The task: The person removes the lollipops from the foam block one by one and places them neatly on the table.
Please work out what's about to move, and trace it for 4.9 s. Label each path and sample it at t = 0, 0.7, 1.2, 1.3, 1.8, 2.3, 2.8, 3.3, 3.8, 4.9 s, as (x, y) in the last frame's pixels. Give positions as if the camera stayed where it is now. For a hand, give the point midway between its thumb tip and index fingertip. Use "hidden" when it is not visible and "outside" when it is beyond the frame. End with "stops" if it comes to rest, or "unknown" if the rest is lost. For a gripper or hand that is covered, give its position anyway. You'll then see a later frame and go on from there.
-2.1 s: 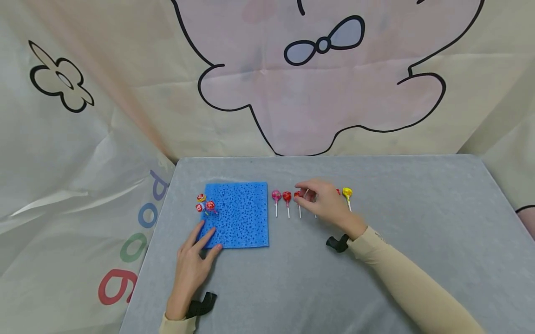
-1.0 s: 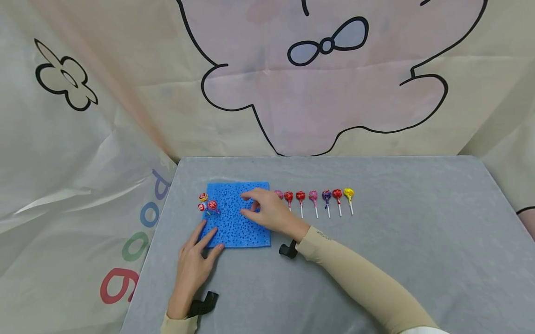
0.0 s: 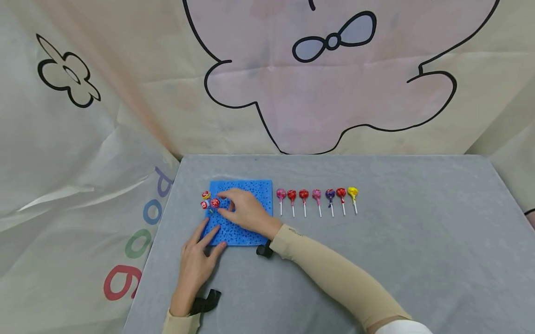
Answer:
pink lollipop with white stick: (216, 203) (215, 202) (215, 193) (218, 192) (240, 186) (268, 184) (297, 180) (320, 179) (347, 179) (374, 181)
right hand: (220, 205) (213, 205) (214, 195) (216, 194) (239, 187) (267, 186) (297, 182) (321, 179) (349, 180) (376, 181)

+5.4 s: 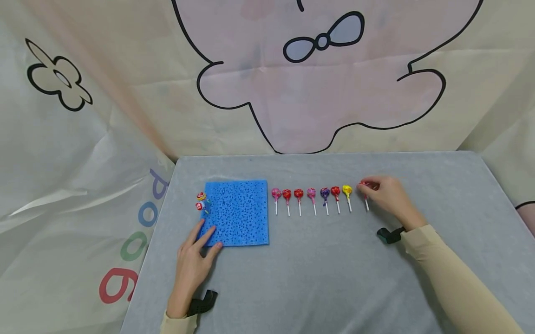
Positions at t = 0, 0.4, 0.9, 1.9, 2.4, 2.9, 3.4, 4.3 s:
right hand: (364, 186) (362, 190) (369, 182) (340, 175) (309, 176) (282, 181) (255, 184) (220, 191)

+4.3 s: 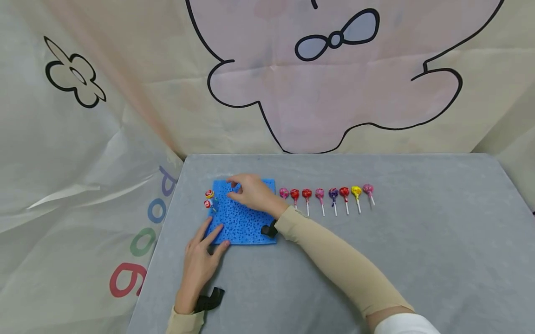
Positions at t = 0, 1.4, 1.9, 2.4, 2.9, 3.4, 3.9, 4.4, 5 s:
orange lollipop with green stick: (210, 194) (210, 190) (209, 187) (224, 183) (249, 175) (275, 173) (294, 173) (322, 171) (354, 169)
right hand: (229, 189) (210, 191) (210, 187) (224, 185) (250, 178) (275, 175) (295, 174) (324, 173) (357, 170)

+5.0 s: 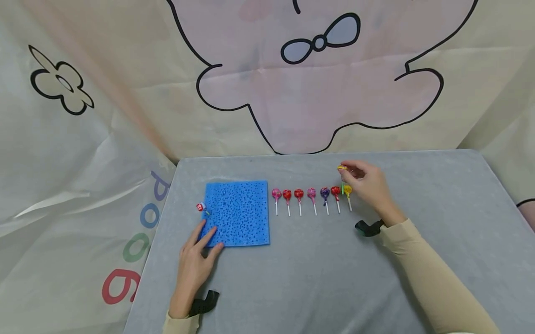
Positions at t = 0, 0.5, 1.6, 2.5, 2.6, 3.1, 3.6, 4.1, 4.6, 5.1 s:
orange lollipop with green stick: (343, 168) (363, 170) (375, 180) (371, 189) stops
right hand: (346, 169) (367, 170) (379, 180) (379, 182) (381, 179) (378, 174) (357, 180) (331, 187) (306, 191) (283, 196)

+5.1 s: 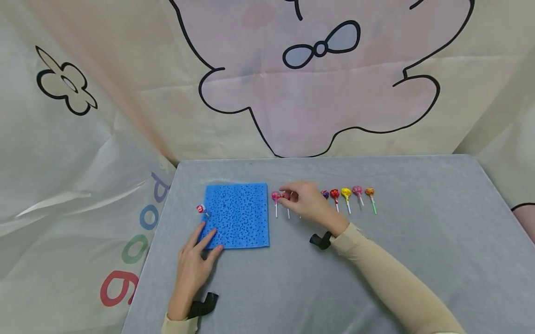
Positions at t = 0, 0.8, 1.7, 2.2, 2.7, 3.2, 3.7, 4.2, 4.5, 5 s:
red and pale blue lollipop with yellow stick: (201, 209) (201, 209) (201, 209) (201, 209) (201, 209) (199, 205) (203, 199) (217, 197) (227, 194) (250, 188)
right hand: (283, 198) (255, 204) (221, 208) (205, 209) (199, 210) (198, 206) (202, 201) (216, 199) (227, 196) (250, 189)

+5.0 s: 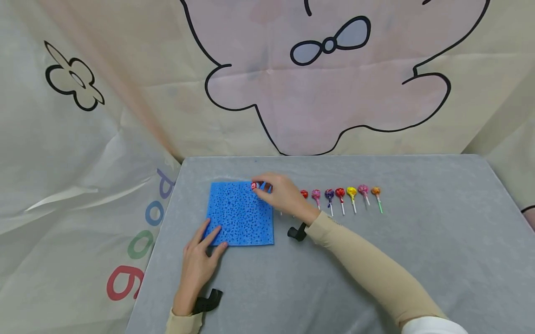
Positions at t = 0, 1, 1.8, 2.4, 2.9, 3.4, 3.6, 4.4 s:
red and pale blue lollipop with yellow stick: (255, 186) (297, 177) (331, 175) (356, 173) (375, 175) (398, 178) (404, 179) (397, 183)
right hand: (255, 187) (299, 179) (333, 177) (359, 175) (377, 176) (401, 180) (408, 179) (401, 183)

